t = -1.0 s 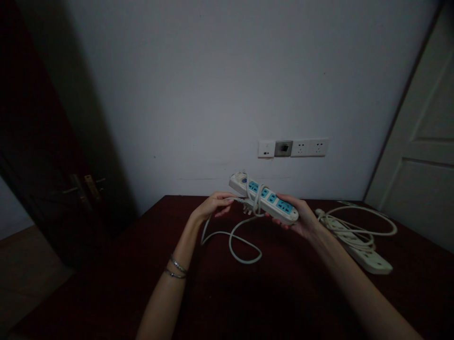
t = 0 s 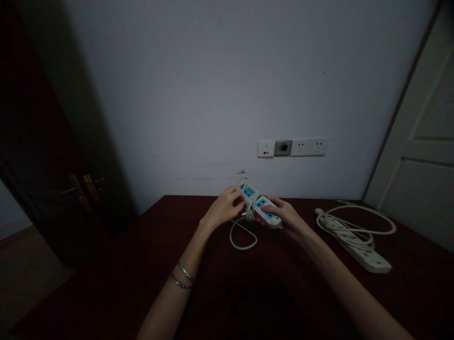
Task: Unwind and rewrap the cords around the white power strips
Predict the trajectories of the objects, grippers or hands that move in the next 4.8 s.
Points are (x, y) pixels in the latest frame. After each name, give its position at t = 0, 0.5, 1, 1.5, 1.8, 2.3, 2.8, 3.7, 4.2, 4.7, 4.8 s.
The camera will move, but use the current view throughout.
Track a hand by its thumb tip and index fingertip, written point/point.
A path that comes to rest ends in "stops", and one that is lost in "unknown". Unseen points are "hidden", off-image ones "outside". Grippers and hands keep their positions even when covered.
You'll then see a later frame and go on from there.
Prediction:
white power strip with blue sockets and cord: (258, 204) (259, 203) (260, 208) (262, 221) (263, 221) (266, 224) (272, 222) (269, 223) (280, 212) (288, 208) (286, 206)
left hand: (246, 203)/(246, 204) (248, 206)/(248, 208) (243, 203)/(244, 205) (248, 202)/(245, 206) (249, 203)/(244, 198) (248, 202)/(242, 195) (246, 205)/(256, 204) (248, 206)/(253, 205) (189, 169)/(193, 170) (168, 184)/(166, 184) (185, 185)/(183, 181)
right hand: (260, 208)/(259, 200) (263, 206)/(260, 199) (263, 208)/(258, 201) (255, 208)/(254, 212) stops

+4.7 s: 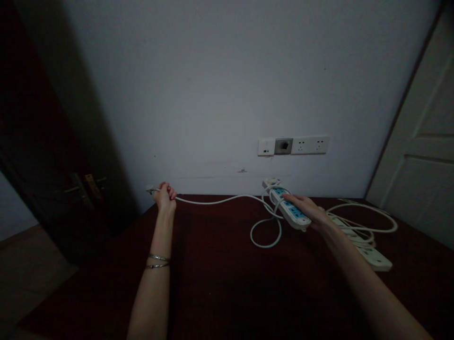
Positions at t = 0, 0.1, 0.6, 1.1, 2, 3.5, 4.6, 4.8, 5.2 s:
white power strip with blue sockets and cord: (287, 206) (285, 204) (281, 199) (292, 201) (285, 206) (296, 191) (269, 207) (269, 208) (273, 213)
left hand: (169, 183)/(166, 182) (185, 184)/(183, 180) (248, 209)/(254, 202) (231, 187)/(231, 194) (173, 167)/(182, 174) (210, 186)/(211, 194) (251, 206)/(246, 213) (248, 202)/(241, 210) (251, 200)/(245, 213)
right hand: (283, 196)/(282, 201) (280, 194)/(279, 198) (278, 189)/(277, 192) (291, 190)/(288, 196) (284, 196)/(281, 203) (301, 176)/(290, 183) (265, 198)/(271, 196) (264, 200)/(270, 200) (269, 201)/(272, 207)

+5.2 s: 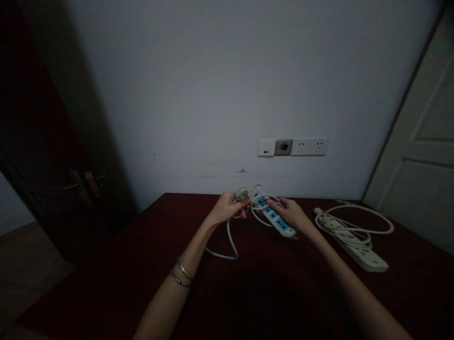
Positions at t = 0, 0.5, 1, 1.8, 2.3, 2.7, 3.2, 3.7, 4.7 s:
white power strip with blue sockets and cord: (272, 213) (274, 216) (271, 214) (265, 217) (268, 218) (273, 213) (278, 206) (278, 204) (276, 200)
left hand: (251, 200)/(245, 213) (239, 193)/(235, 201) (235, 198)/(237, 200) (248, 207)/(245, 212) (243, 197)/(241, 204) (235, 192)/(235, 203) (231, 211)/(228, 217) (236, 221)/(232, 226) (242, 205)/(242, 211)
right hand: (268, 201)/(271, 208) (268, 203)/(265, 203) (269, 196)/(267, 199) (261, 204)/(263, 205) (266, 201)/(267, 205) (273, 197)/(273, 202) (280, 192)/(279, 197) (283, 189)/(282, 194) (282, 187)/(282, 190)

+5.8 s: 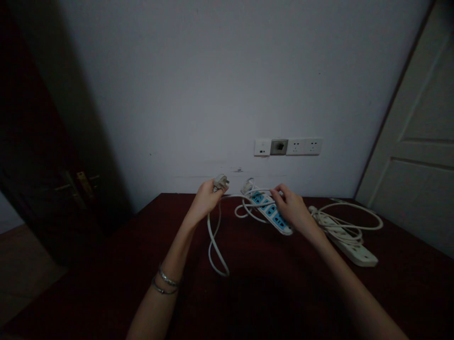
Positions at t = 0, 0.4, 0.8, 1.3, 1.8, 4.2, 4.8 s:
white power strip with blue sockets and cord: (267, 209) (263, 208) (260, 208) (259, 208) (264, 209) (278, 210) (283, 200)
left hand: (227, 188)/(225, 190) (244, 203)/(240, 200) (243, 200)/(239, 191) (244, 202)/(244, 199) (240, 191)/(234, 187) (160, 131)/(153, 126) (248, 185)/(248, 186)
right hand: (271, 192)/(272, 196) (269, 192)/(270, 195) (263, 194)/(263, 197) (260, 197)/(259, 197) (263, 199)/(260, 198) (278, 195)/(275, 196) (288, 183)/(284, 184)

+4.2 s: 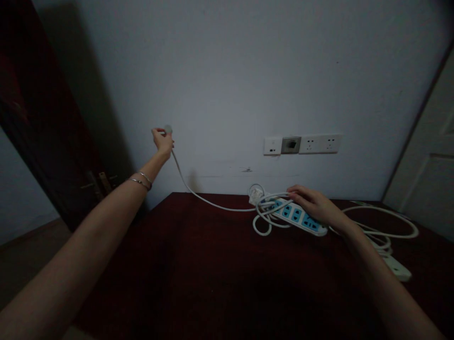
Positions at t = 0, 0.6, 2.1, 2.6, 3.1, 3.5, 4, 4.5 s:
white power strip with blue sockets and cord: (289, 212) (295, 201) (279, 202) (287, 204) (277, 210) (272, 213) (272, 216) (272, 222)
left hand: (171, 132)/(164, 128) (257, 184)/(257, 186) (210, 181)/(208, 184) (192, 181)/(191, 184) (221, 188)/(220, 185) (227, 196)/(226, 191) (230, 183)/(228, 184) (225, 179)/(224, 180)
right hand: (290, 195)/(286, 197) (301, 183)/(297, 184) (287, 188)/(284, 188) (294, 189)/(292, 190) (282, 192)/(279, 194) (275, 196)/(274, 199) (267, 207)/(269, 204) (265, 215)/(265, 202)

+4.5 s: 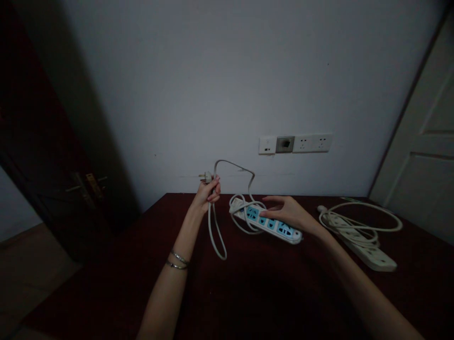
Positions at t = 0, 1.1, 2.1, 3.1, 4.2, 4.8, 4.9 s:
white power strip with blue sockets and cord: (267, 222) (275, 203) (275, 206) (271, 210) (277, 198) stops
left hand: (221, 179)/(219, 181) (234, 192)/(237, 188) (239, 196)/(237, 197) (238, 191)/(239, 184) (254, 209)/(253, 206) (249, 209)/(255, 196) (248, 204)/(254, 196)
right hand: (261, 215)/(261, 201) (274, 191)/(272, 192) unknown

